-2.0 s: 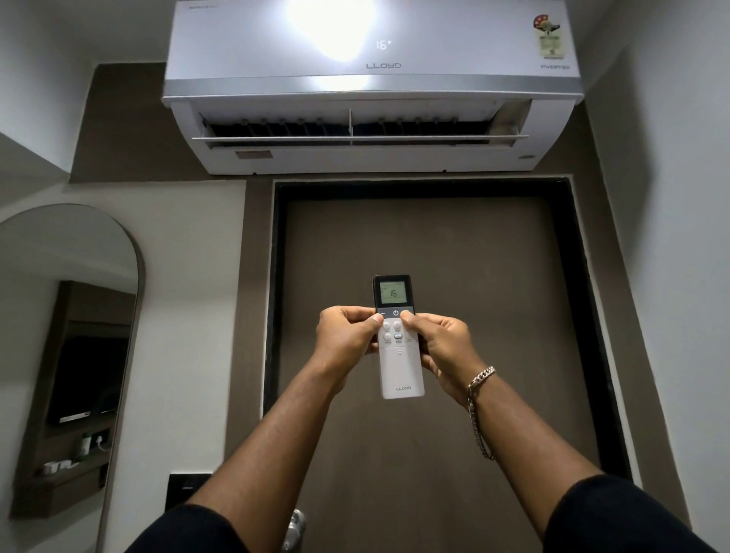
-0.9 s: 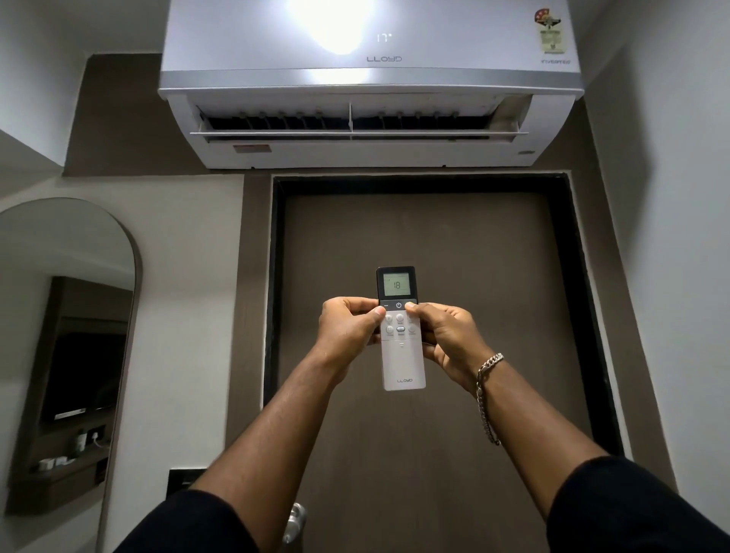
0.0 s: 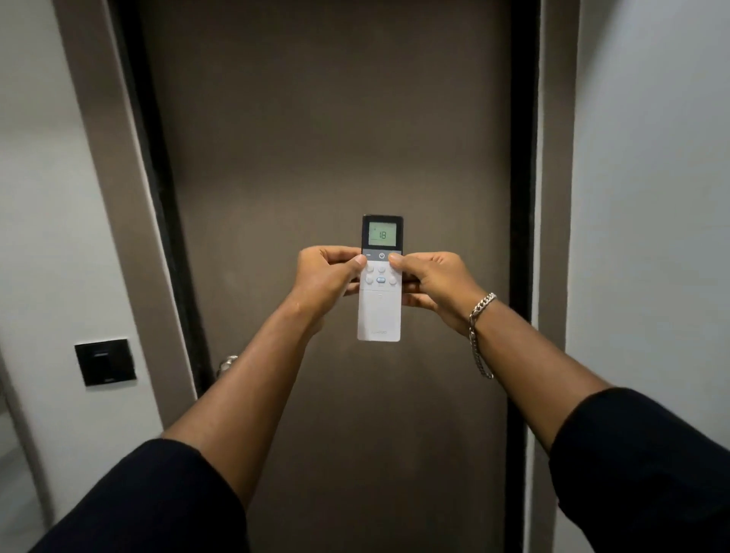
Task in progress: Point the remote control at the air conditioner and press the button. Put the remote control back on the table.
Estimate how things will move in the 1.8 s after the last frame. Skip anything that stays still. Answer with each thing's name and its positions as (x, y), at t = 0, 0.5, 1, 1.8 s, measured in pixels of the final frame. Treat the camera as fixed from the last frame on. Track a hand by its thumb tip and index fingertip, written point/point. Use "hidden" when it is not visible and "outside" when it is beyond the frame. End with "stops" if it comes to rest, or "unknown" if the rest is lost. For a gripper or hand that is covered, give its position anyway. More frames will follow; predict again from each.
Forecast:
white remote control with black display: (381, 278) (405, 270) (539, 446) outside
left hand: (363, 256)/(368, 255) (385, 252)/(388, 249) (531, 430)/(540, 425) outside
right hand: (390, 258)/(386, 271) (415, 251)/(409, 260) (557, 441)/(558, 443) outside

